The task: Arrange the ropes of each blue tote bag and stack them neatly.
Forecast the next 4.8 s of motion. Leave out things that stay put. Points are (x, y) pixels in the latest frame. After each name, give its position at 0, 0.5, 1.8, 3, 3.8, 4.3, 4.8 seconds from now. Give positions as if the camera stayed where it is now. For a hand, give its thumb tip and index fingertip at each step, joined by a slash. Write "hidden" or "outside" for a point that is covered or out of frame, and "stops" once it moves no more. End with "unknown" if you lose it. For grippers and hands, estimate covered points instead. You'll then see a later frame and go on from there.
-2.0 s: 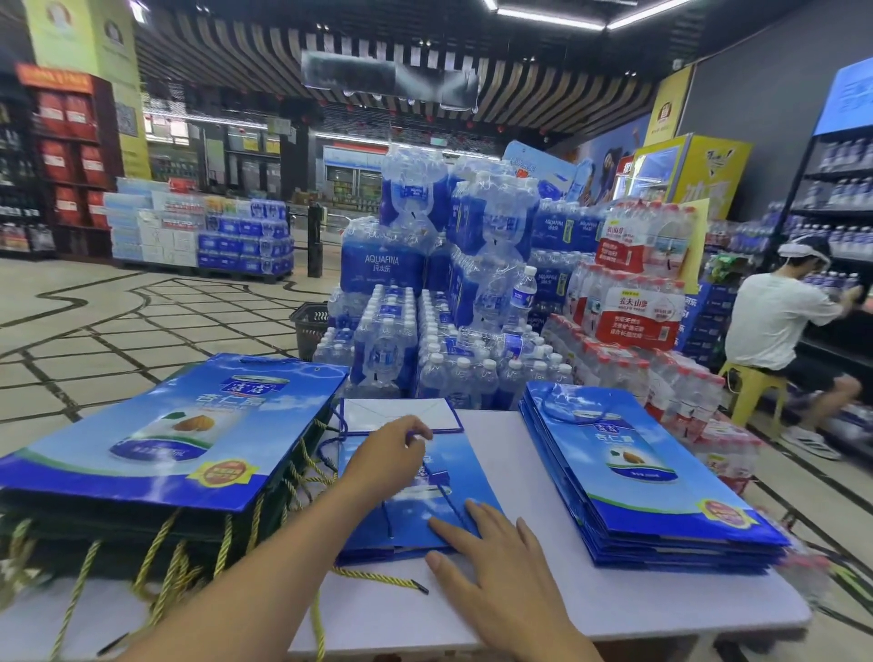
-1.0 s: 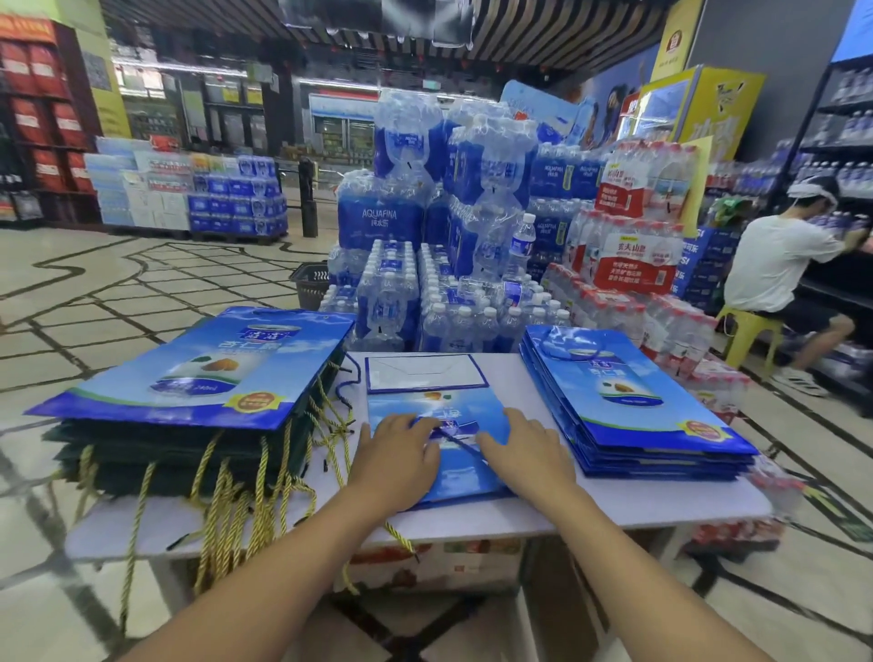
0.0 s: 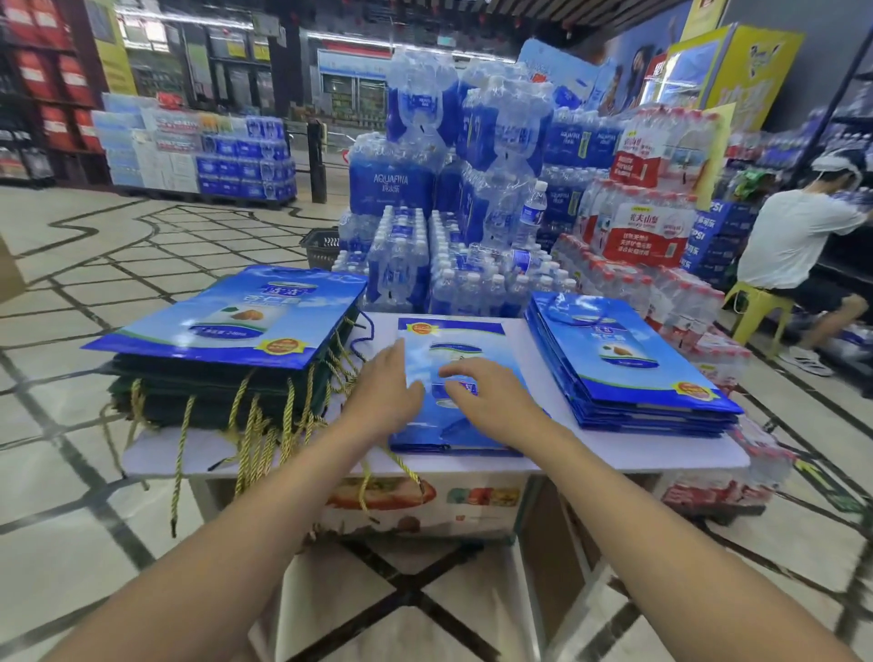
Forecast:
blue paper tote bag: (457, 379) (456, 375) (456, 365) (544, 271) (648, 332) (617, 332) (617, 332)
blue paper tote bag: (252, 314) (252, 314) (252, 314) (252, 314) (252, 314) (252, 314) (293, 323)
left hand: (419, 380)/(402, 348) (434, 387)/(437, 368) (430, 406)/(406, 370) (468, 295)/(478, 263) (591, 357)/(590, 351) (415, 298)/(411, 277) (376, 339)/(365, 304)
right hand: (447, 382)/(439, 373) (442, 414)/(458, 383) (457, 390)/(485, 370) (558, 277)/(569, 263) (650, 356)/(664, 349) (486, 333)/(490, 316) (369, 307)/(361, 328)

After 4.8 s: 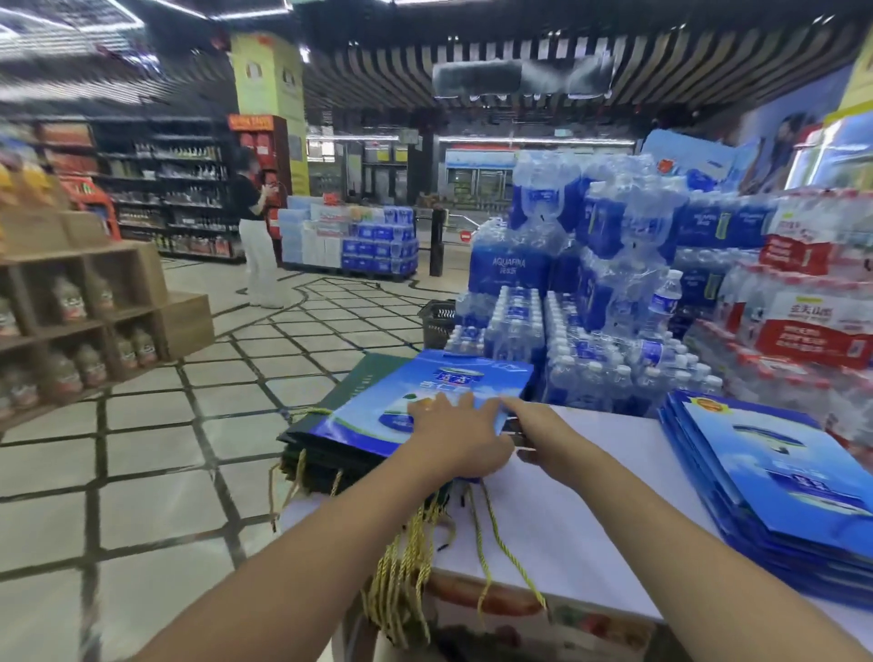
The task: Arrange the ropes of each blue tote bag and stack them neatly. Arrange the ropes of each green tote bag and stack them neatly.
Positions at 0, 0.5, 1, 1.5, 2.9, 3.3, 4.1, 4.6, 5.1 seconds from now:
blue paper tote bag: (426, 405) (526, 375) (594, 350) (599, 416) (588, 478) stops
left hand: (506, 435)/(495, 396) (592, 410)/(575, 376) (526, 291)/(504, 229) (546, 411)/(557, 400) (563, 532)/(562, 517) (550, 529)/(558, 502) (551, 533)/(554, 519) (550, 532)/(553, 521) (547, 528)/(544, 521)
right hand: (498, 400)/(489, 420) (597, 360)/(591, 360) (674, 333)/(658, 326) (699, 438)/(646, 423) (616, 407)/(605, 410) (591, 428)/(564, 407) (574, 443)/(563, 460) (555, 331)/(541, 348) (559, 511)/(559, 515)

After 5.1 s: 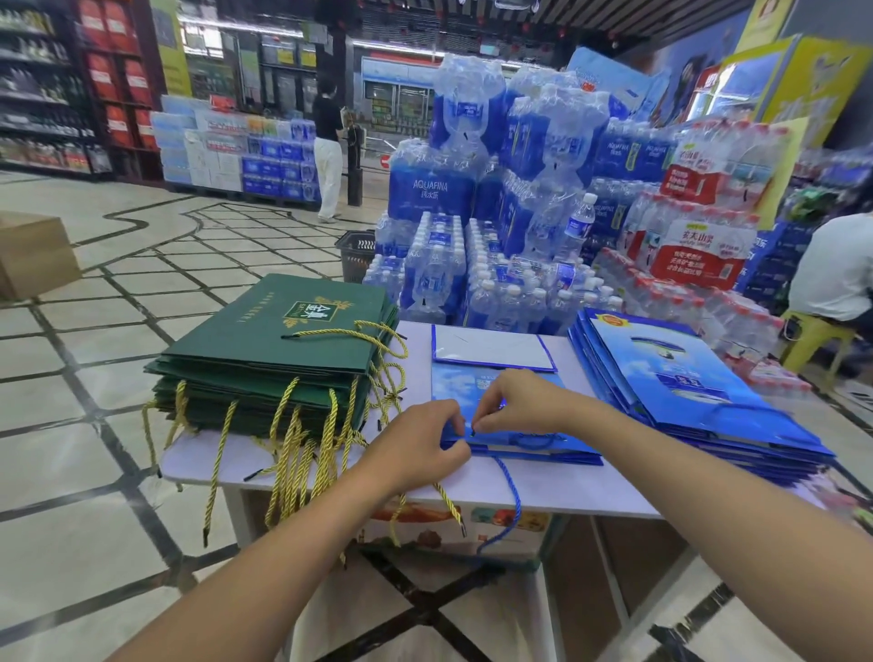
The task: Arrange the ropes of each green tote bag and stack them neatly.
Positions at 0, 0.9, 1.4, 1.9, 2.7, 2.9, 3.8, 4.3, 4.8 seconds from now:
left hand: (465, 443)/(462, 436) (455, 418)/(451, 412) (453, 410)/(446, 408) (453, 413)/(447, 409) (452, 414)/(447, 412) (455, 416)/(448, 414) (484, 454)/(500, 410) (490, 459)/(503, 437) (477, 449)/(498, 426)
right hand: (476, 426)/(476, 430) (472, 424)/(464, 415) (478, 421)/(475, 436) (465, 422)/(465, 428) (478, 387)/(487, 403) (489, 394)/(502, 386) (487, 321)/(482, 353) (464, 351)/(485, 373) (472, 347)/(495, 379)

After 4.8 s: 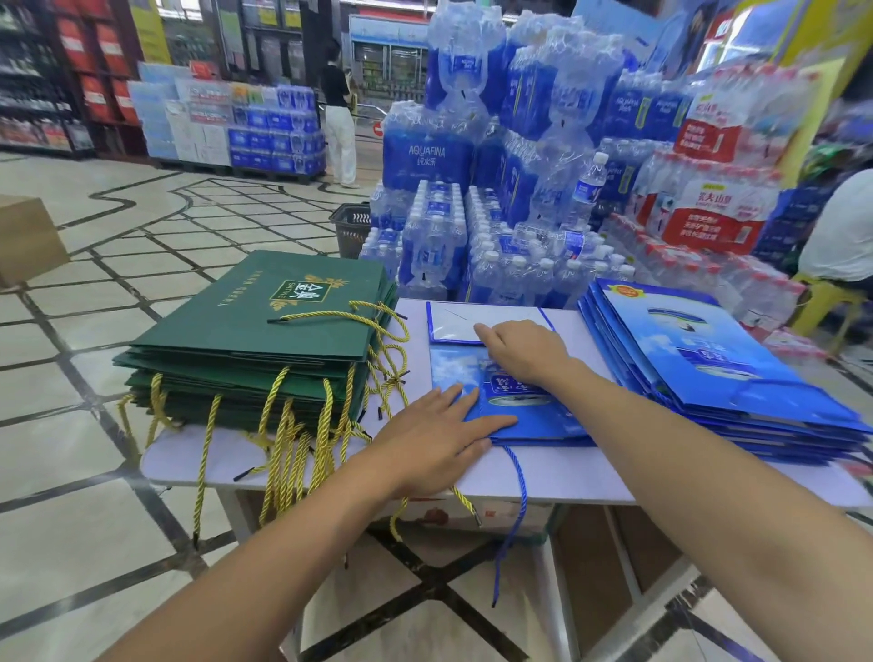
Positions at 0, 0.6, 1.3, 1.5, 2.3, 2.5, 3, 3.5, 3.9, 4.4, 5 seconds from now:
blue paper tote bag: (505, 371) (503, 365) (512, 331) (543, 318) (504, 363) (506, 362) (505, 365) (508, 364) (511, 361) (513, 361) (520, 364)
left hand: (490, 436)/(512, 410) (493, 434)/(503, 396) (539, 368)/(523, 350) (504, 266)/(530, 301) (594, 456)/(631, 453) (598, 468)/(569, 470) (466, 353)/(493, 360) (481, 373)/(487, 348) (485, 374)/(497, 361) (487, 406)/(487, 400) (497, 431)/(497, 391)
right hand: (480, 324)/(505, 358) (560, 379)/(589, 374) (599, 327)/(599, 310) (582, 264)/(586, 236) (573, 379)/(540, 373) (565, 385)/(534, 378) (540, 399)/(528, 393) (504, 390)/(505, 406) (461, 401)/(474, 415) (504, 387)/(508, 380) (496, 405)/(504, 401)

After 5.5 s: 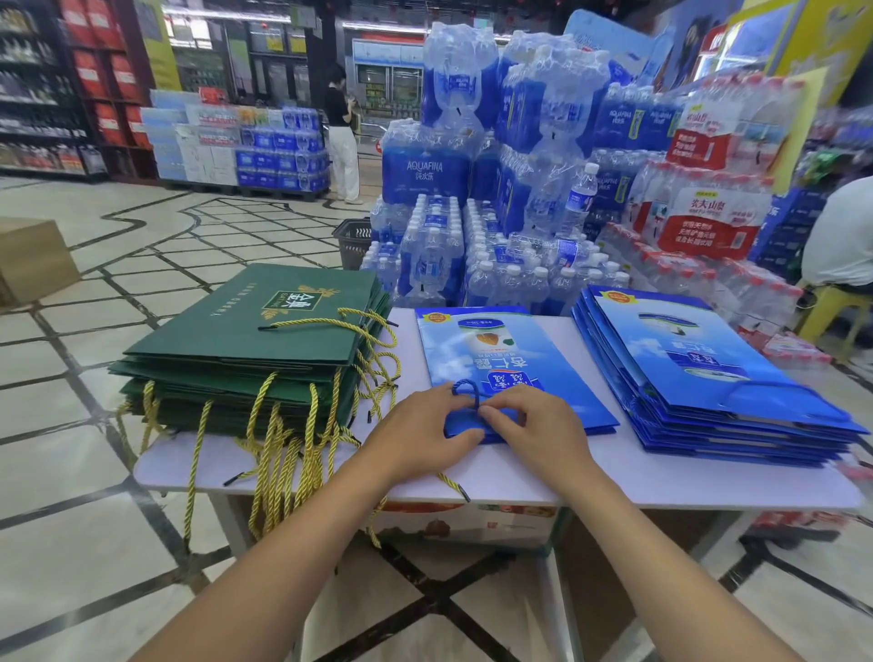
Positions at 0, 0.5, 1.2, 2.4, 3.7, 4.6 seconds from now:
left hand: (478, 426)/(481, 400) (462, 391)/(465, 415) (455, 380)/(465, 396) (464, 392)/(466, 409) (496, 432)/(508, 412) (487, 347)/(479, 328)
right hand: (482, 406)/(481, 408) (496, 399)/(491, 377) (464, 387)/(470, 406) (517, 358)/(519, 367) (484, 352)/(509, 368) (492, 396)/(510, 367)

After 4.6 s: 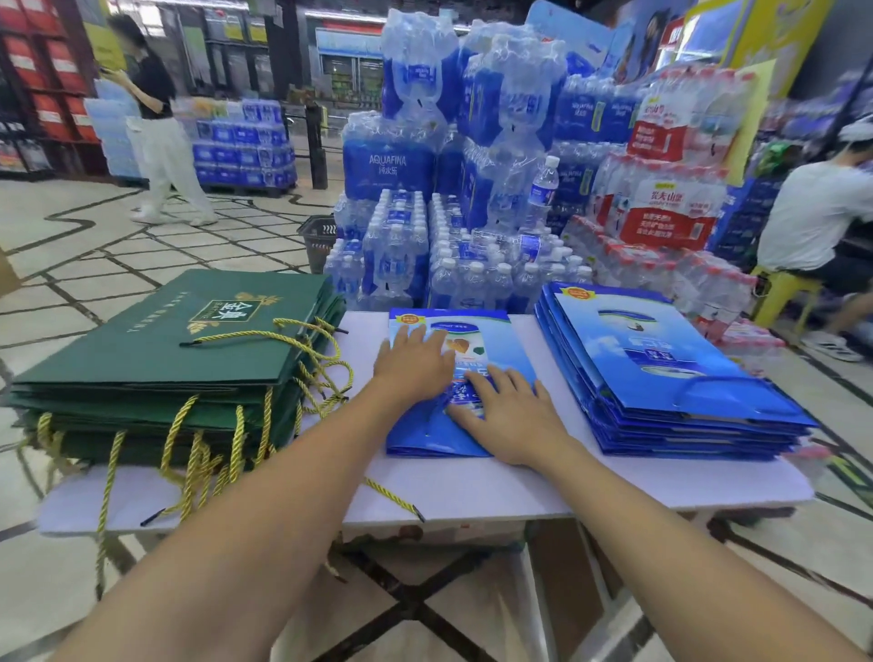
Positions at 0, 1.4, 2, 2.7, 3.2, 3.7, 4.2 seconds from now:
blue paper tote bag: (460, 378) (463, 340) (458, 181) (689, 113) (676, 344) (672, 347) (664, 348)
left hand: (447, 351)/(439, 331) (423, 340)/(442, 324) (421, 117)/(475, 92) (579, 194)/(585, 191) (629, 367)/(597, 369) (594, 340)/(569, 315) (320, 297)/(315, 283)
right hand: (451, 403)/(471, 371) (464, 368)/(469, 376) (562, 104)/(557, 74) (740, 153)/(744, 163) (723, 359)/(752, 353) (694, 340)/(703, 314) (438, 316)/(441, 288)

